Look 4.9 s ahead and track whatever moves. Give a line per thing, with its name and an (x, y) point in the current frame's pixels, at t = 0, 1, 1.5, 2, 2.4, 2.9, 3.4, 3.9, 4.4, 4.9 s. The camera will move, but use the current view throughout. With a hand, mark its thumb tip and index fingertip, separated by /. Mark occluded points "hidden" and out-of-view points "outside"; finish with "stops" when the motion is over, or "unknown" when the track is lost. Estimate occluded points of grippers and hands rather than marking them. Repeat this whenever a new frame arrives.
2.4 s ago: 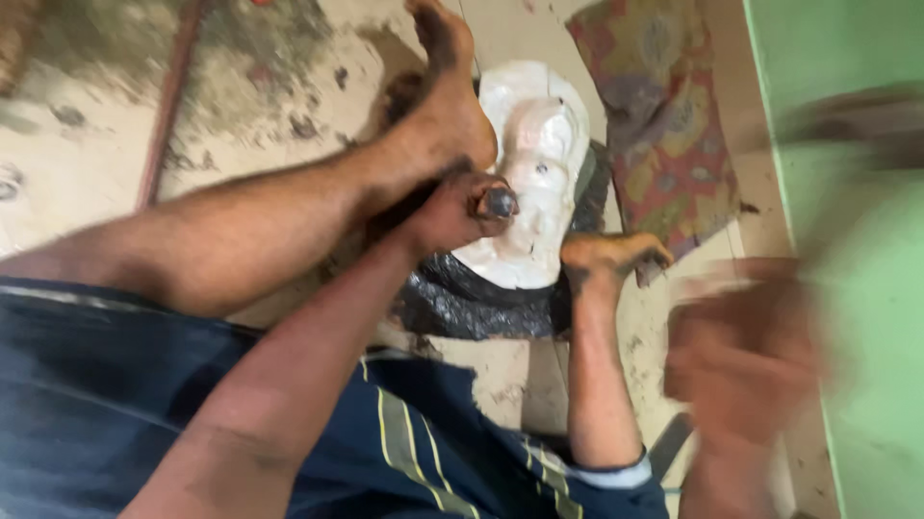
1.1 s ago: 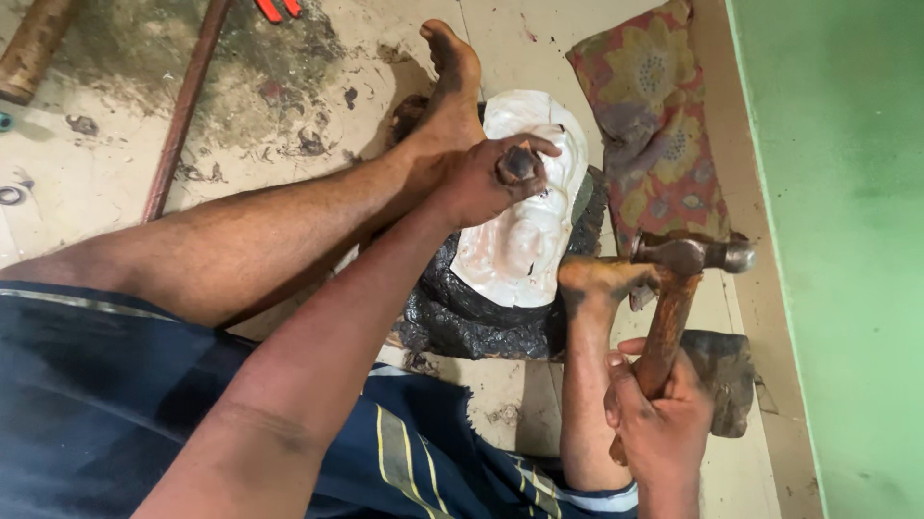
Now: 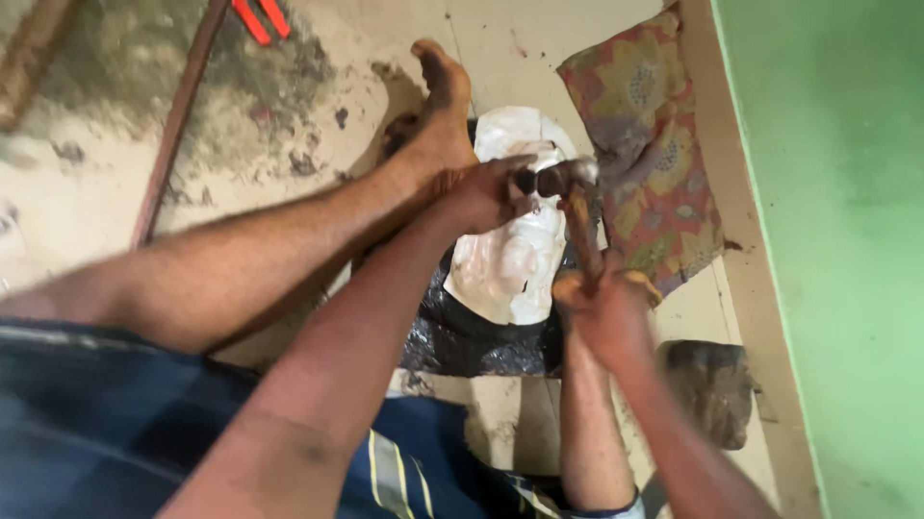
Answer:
ball-peen hammer with wooden handle: (580, 228) (892, 275) (889, 374) (627, 335) (904, 383) (833, 333) (560, 287) (709, 320) (821, 306) (636, 400)
wooden punch with blue lettering: (523, 186) (498, 176) (498, 199) (488, 202) (466, 242) (485, 231) (506, 243) (512, 264) (524, 282) (476, 255)
left hand: (534, 205)/(539, 155) (514, 194)/(511, 153) (509, 210)/(506, 163) (520, 216)/(524, 186) (495, 245)/(496, 215) (509, 250)/(504, 221) (508, 253)/(507, 217) (532, 283)/(550, 251) (536, 303)/(556, 269) (506, 266)/(513, 230)
right hand: (578, 275)/(588, 260) (555, 287)/(565, 267) (667, 298)/(681, 276) (585, 382)/(591, 376) (640, 320)/(659, 305) (549, 306)/(564, 283) (548, 321)/(569, 291) (623, 385)/(631, 383) (539, 341)/(552, 330) (587, 404)/(598, 390)

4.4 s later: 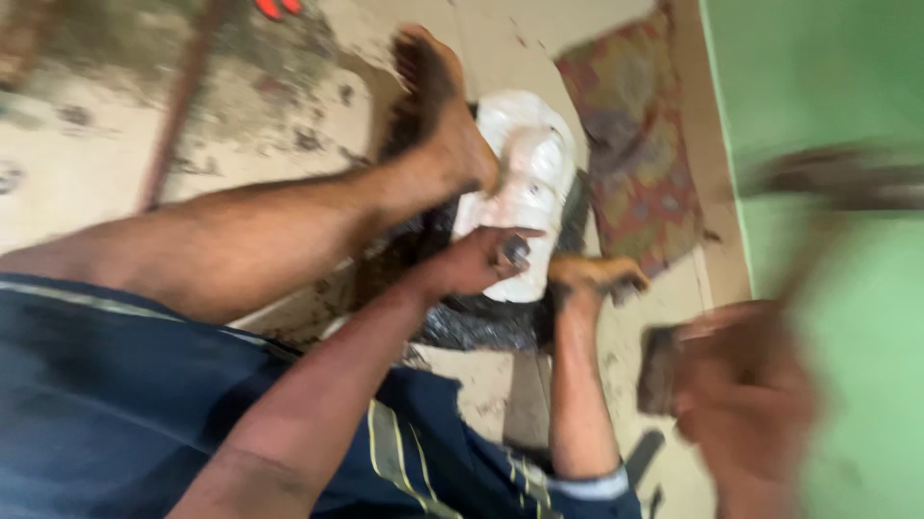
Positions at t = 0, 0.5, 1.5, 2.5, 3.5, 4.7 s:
ball-peen hammer with wooden handle: (801, 267) (623, 363) (543, 333) (516, 323) (605, 415) (591, 331)
wooden punch with blue lettering: (514, 252) (465, 225) (437, 224) (434, 223) (514, 250) (527, 267)
left hand: (526, 273)/(545, 239) (496, 236)/(502, 200) (459, 226)/(463, 183) (454, 231)/(463, 192) (536, 278)/(560, 243) (533, 287)/(566, 268)
right hand: (529, 309)/(541, 298) (576, 368)/(587, 355) (525, 339)/(514, 338) (502, 335)/(511, 346) (577, 419)/(575, 435) (599, 358)/(607, 363)

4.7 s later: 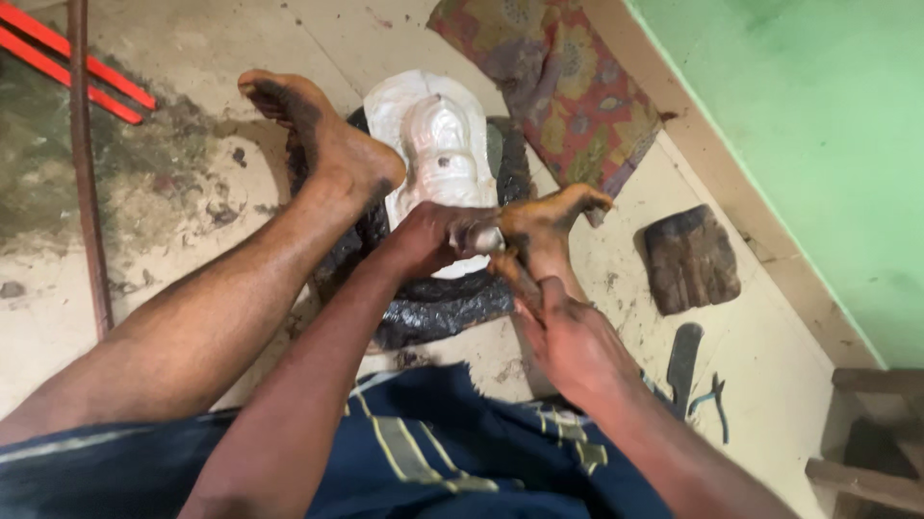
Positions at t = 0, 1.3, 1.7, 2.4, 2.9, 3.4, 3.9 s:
ball-peen hammer with wooden handle: (520, 281) (571, 279) (581, 294) (570, 284) (482, 319) (486, 281) (470, 282)
wooden punch with blue lettering: (462, 238) (503, 224) (506, 212) (498, 231) (182, 258) (60, 351) (73, 344)
left hand: (477, 254)/(499, 222) (511, 245)/(520, 213) (522, 226)/(538, 200) (505, 238)/(513, 210) (205, 236)/(192, 204) (5, 353)/(29, 312) (326, 133)/(213, 83)
right hand: (533, 305)/(549, 303) (567, 315)/(586, 283) (569, 316)/(582, 310) (561, 310)/(573, 304) (488, 335)/(501, 311) (511, 289)/(512, 281) (483, 302)/(496, 285)

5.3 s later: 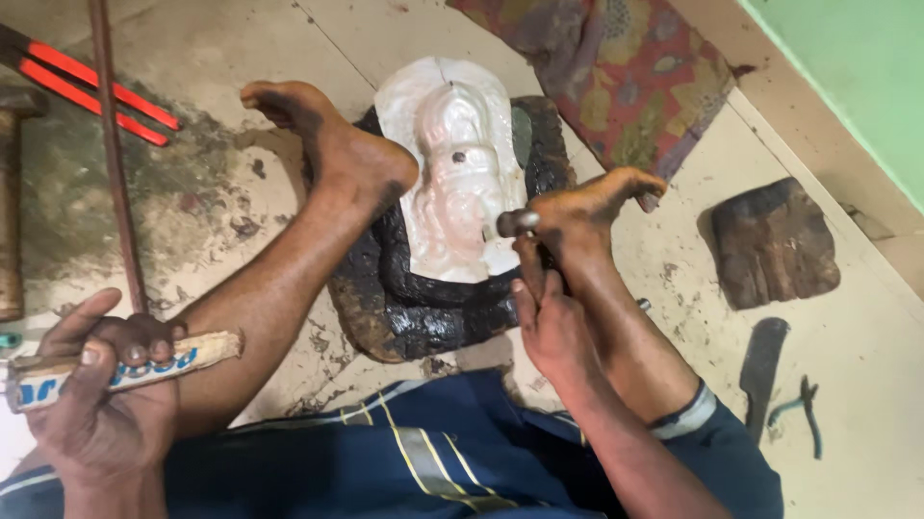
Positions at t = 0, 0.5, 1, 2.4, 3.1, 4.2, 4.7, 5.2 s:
ball-peen hammer with wooden handle: (531, 271) (536, 276) (535, 292) (616, 341) (583, 276) (693, 178) (902, 244) (609, 260)
wooden punch with blue lettering: (127, 371) (136, 365) (138, 368) (459, 221) (496, 235) (495, 212) (491, 215) (465, 222)
left hand: (390, 116)/(265, 101) (390, 133)/(263, 89) (384, 129)/(282, 114) (502, 238)/(498, 224) (520, 250)/(527, 229) (526, 237)/(525, 206) (520, 240)/(527, 210) (492, 206)/(485, 187)
right hand: (508, 285)/(529, 245) (514, 291)/(528, 264) (503, 300)/(517, 274) (594, 354)/(587, 338) (612, 302)/(615, 287) (659, 260)/(663, 239) (650, 239)/(674, 211) (595, 294)/(608, 271)

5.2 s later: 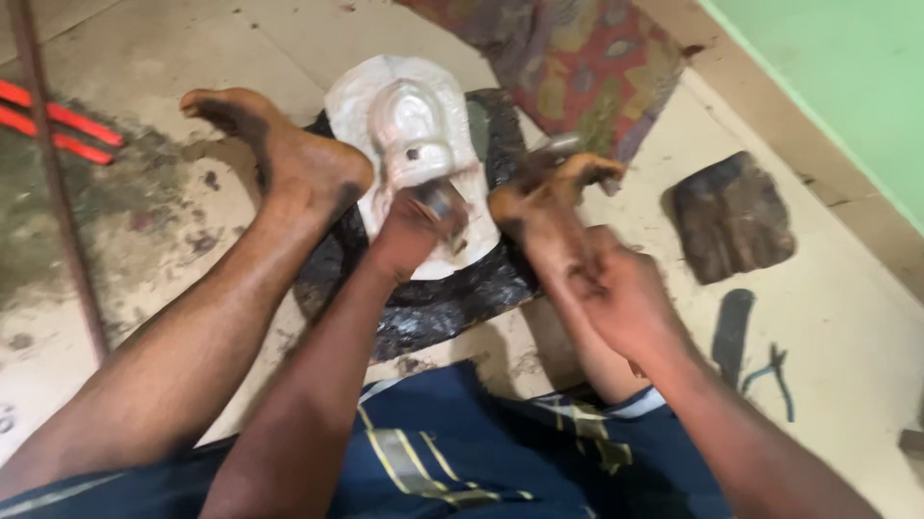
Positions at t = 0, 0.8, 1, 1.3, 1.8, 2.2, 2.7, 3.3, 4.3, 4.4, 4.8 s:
ball-peen hammer with wooden handle: (570, 231) (579, 318) (737, 358) (720, 426) (691, 438) (675, 456) stops
wooden punch with blue lettering: (437, 212) outside outside outside outside hidden hidden hidden hidden hidden hidden
silver relief mounted on black pitch board: (416, 187) (416, 187) (416, 187) (416, 187) (416, 187) (416, 187) (416, 187) (430, 194) (427, 205) stops
left hand: (462, 194)/(454, 176) (390, 152)/(224, 114) (411, 125)/(263, 95) (423, 123)/(272, 78) (411, 143)/(251, 66) (331, 292)/(209, 222) (285, 298)/(263, 247) (329, 140)/(297, 104) (312, 166)/(297, 156) (328, 146)/(307, 115) (333, 146)/(306, 126)
right hand: (567, 270)/(577, 247) (611, 364)/(610, 353) (777, 412)/(777, 395) (753, 479)/(768, 469) (719, 512)/(758, 493) (852, 473)/(895, 472) (518, 319)/(558, 290) (509, 307)/(523, 278) (500, 268)/(536, 255) (499, 266)/(533, 251) (511, 258)/(542, 235)

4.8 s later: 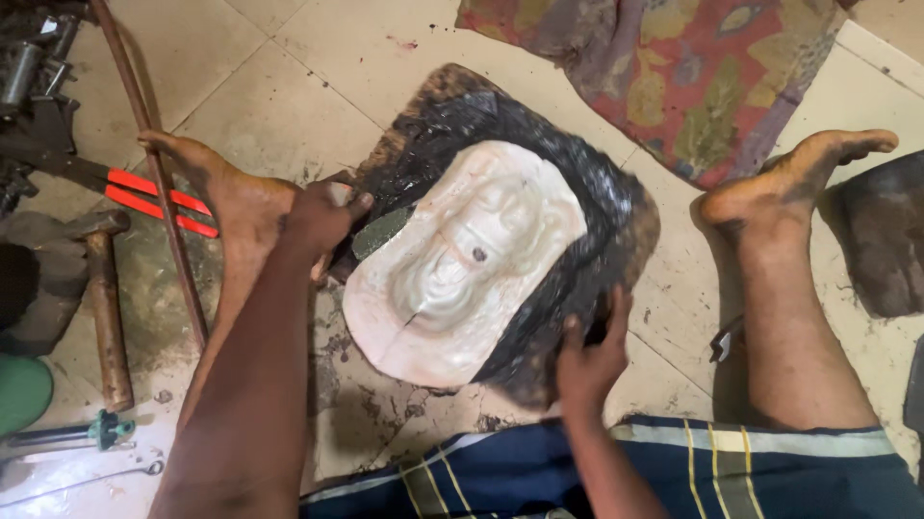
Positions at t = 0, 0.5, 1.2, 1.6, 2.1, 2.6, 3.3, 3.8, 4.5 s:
ball-peen hammer with wooden handle: outside outside outside outside outside outside outside (744, 237) (517, 75)
wooden punch with blue lettering: hidden hidden hidden hidden outside outside (152, 434) (367, 262) (404, 267)
silver relief mounted on black pitch board: (484, 252) (475, 247) (507, 216) stops
left hand: (371, 207)/(351, 187) (390, 324)/(365, 322) (398, 253)/(381, 246) (338, 198)/(329, 177) (400, 262)/(392, 236) (320, 351)/(321, 309) (158, 437)/(165, 379) (397, 257)/(390, 236) (414, 254)/(401, 238)
right hand: (570, 319)/(612, 289) (627, 292)/(648, 249) (866, 484)/(901, 463) outside outside outside outside (558, 401)/(576, 372) (460, 295)/(465, 266)

